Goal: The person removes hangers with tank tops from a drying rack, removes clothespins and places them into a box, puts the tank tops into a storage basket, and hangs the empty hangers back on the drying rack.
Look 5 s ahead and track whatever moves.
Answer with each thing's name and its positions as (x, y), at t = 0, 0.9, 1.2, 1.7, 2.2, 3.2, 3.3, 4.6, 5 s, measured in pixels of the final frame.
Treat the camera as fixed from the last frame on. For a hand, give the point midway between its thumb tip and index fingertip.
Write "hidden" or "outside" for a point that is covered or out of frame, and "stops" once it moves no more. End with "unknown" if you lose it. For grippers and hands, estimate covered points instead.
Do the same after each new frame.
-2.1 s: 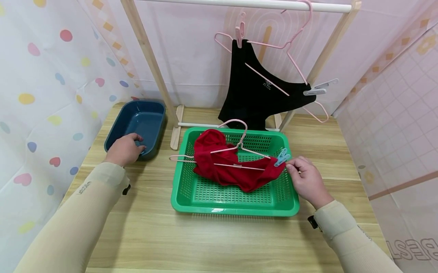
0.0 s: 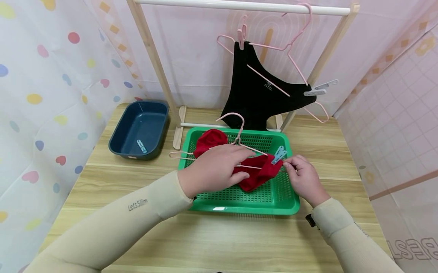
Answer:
red tank top: (257, 174) (245, 184) (213, 146) stops
light blue clothespin: (279, 155) (276, 154) (276, 156) (278, 156) (280, 161) (279, 164) (279, 164) hidden hidden
left hand: (241, 164) (261, 157) (265, 158) (270, 156) (271, 162) stops

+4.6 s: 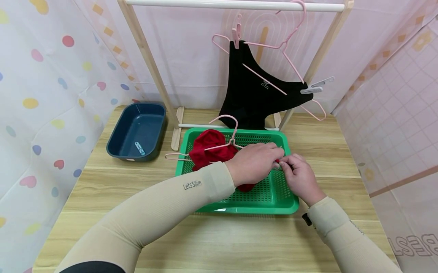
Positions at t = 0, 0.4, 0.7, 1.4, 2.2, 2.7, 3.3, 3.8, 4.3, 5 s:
red tank top: (211, 149) (211, 149) (211, 149) (211, 149) (210, 148) (209, 147) (209, 148) (209, 147) (252, 177) (245, 175)
light blue clothespin: hidden hidden hidden hidden (277, 157) (272, 158) (268, 160) (262, 161) (255, 161) (240, 159)
left hand: (268, 163) (268, 163) (270, 164) (270, 162) (267, 160) (264, 160) (261, 161) (256, 162) (250, 161) (236, 160)

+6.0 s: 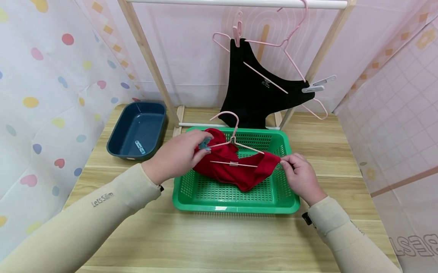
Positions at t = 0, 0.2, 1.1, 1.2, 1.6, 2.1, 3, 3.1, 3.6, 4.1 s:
light blue clothespin: (205, 144) (195, 139) (147, 121) (144, 121) (136, 125) (135, 134) (134, 141) stops
left hand: (201, 146) (191, 139) (144, 120) (141, 119) (132, 123) (130, 134) (125, 142) stops

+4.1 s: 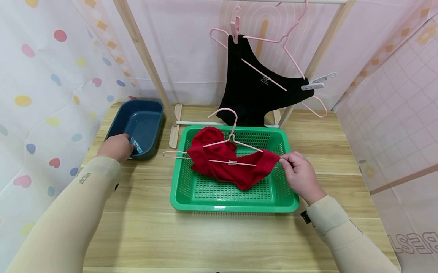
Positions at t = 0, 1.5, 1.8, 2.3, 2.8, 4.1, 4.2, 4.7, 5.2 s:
left hand: (122, 145) (123, 140) (124, 134) (142, 125) (172, 138) (189, 144) (190, 145) (191, 148) (191, 149)

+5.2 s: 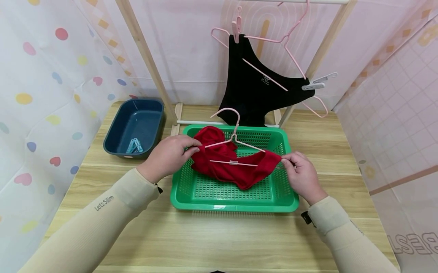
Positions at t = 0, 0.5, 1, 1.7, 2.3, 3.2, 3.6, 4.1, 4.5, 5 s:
pale pink wire hanger: (234, 146) (239, 144) (242, 143) (245, 143) (250, 142) (252, 140) (255, 138) (258, 137) stops
red tank top: (231, 165) (233, 163) (233, 162) (234, 161) (232, 160) (233, 158) (232, 157) stops
left hand: (191, 149) (191, 148) (189, 147) (187, 146) (184, 144) (185, 145) (184, 143) (181, 141) stops
right hand: (270, 159) (276, 158) (279, 157) (283, 158) (286, 157) (288, 156) (290, 156) (292, 156) stops

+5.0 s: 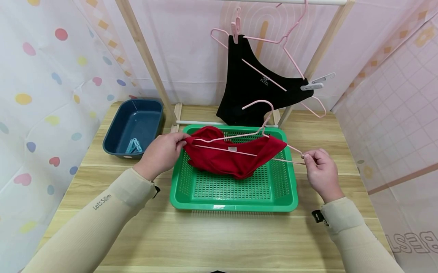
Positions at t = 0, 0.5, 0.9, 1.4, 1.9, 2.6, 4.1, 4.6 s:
pale pink wire hanger: (259, 137) (259, 138) (259, 138) (260, 139) (260, 138) (261, 138) (260, 140) (252, 143)
left hand: (180, 141) (177, 142) (177, 142) (177, 143) (178, 137) (181, 140) (185, 144) (187, 147)

